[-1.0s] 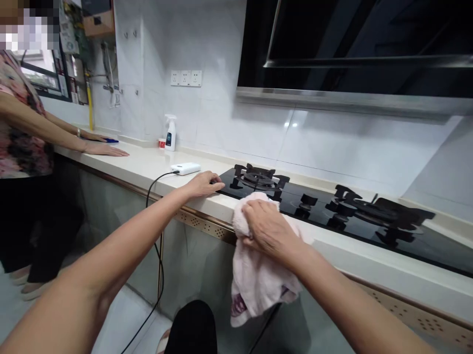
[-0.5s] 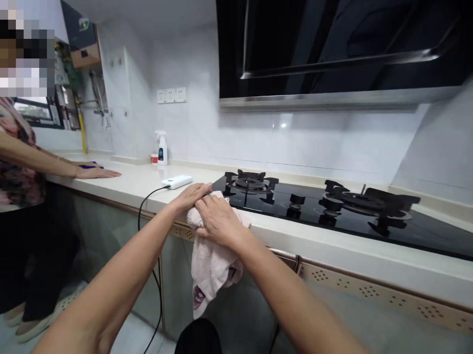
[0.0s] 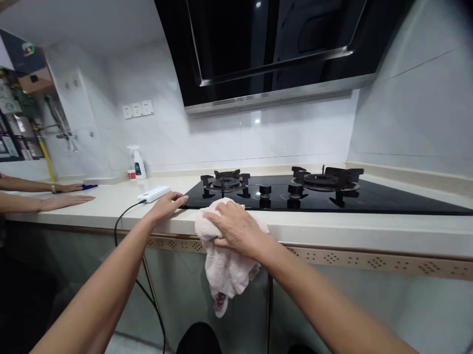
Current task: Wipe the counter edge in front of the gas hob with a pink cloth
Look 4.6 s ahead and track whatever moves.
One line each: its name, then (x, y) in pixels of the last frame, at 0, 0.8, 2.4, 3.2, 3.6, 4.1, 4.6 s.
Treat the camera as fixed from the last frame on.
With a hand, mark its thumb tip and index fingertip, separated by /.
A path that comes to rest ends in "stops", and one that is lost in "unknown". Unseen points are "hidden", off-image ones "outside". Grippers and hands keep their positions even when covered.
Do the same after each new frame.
pink cloth with purple trim: (228, 254) hidden hidden (258, 233) (213, 230) (220, 223) (220, 223)
left hand: (189, 197)/(186, 201) (191, 204)/(188, 203) (217, 202)/(211, 203) (217, 201)/(211, 202) (208, 196)/(208, 202) (210, 196)/(208, 200) (220, 181)/(219, 182)

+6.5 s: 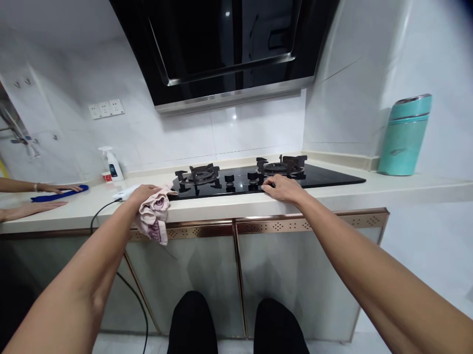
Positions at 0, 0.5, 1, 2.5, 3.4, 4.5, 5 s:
pink cloth with purple trim: (154, 212) (160, 222) (236, 221) (209, 211) hidden (228, 224) (253, 224)
left hand: (166, 189)/(161, 192) (159, 197)/(158, 195) (249, 194)/(246, 194) (214, 192)/(218, 189) unknown
right hand: (263, 186)/(263, 188) (263, 186)/(263, 189) (264, 174)/(263, 185) (267, 178)/(266, 188) (263, 181)/(267, 191) stops

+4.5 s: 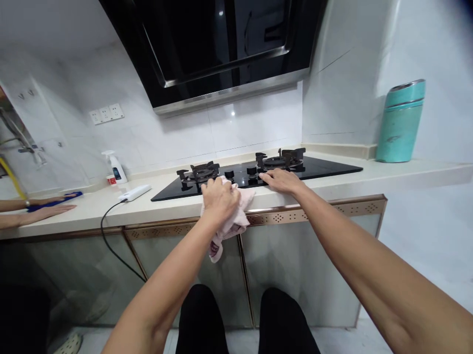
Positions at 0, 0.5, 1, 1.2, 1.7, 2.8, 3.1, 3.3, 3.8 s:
pink cloth with purple trim: (229, 218) (253, 216) (248, 211) (247, 212) (240, 217) (334, 200) (358, 195) (345, 196) (230, 217)
left hand: (234, 190)/(230, 191) (261, 185)/(255, 187) (245, 189)/(243, 179) (221, 182)/(222, 181) (210, 192)/(210, 190) (210, 191)/(211, 190) (212, 192)/(211, 190) (211, 193)/(212, 190) (205, 190)/(210, 190)
right hand: (260, 173)/(264, 182) (261, 172)/(264, 182) (261, 172)/(262, 182) (263, 168)/(261, 174) (209, 192)/(213, 189) unknown

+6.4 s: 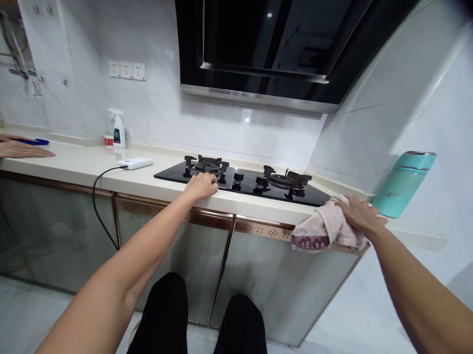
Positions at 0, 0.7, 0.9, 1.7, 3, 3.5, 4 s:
pink cloth with purple trim: hidden (232, 218) (225, 218) (263, 222) (329, 221) (257, 217) (218, 210)
left hand: (214, 185)/(216, 186) (213, 183)/(216, 185) (213, 181)/(215, 185) (213, 184)/(216, 186) (215, 184)/(218, 187) (215, 184)/(218, 186) (231, 201)/(232, 176)

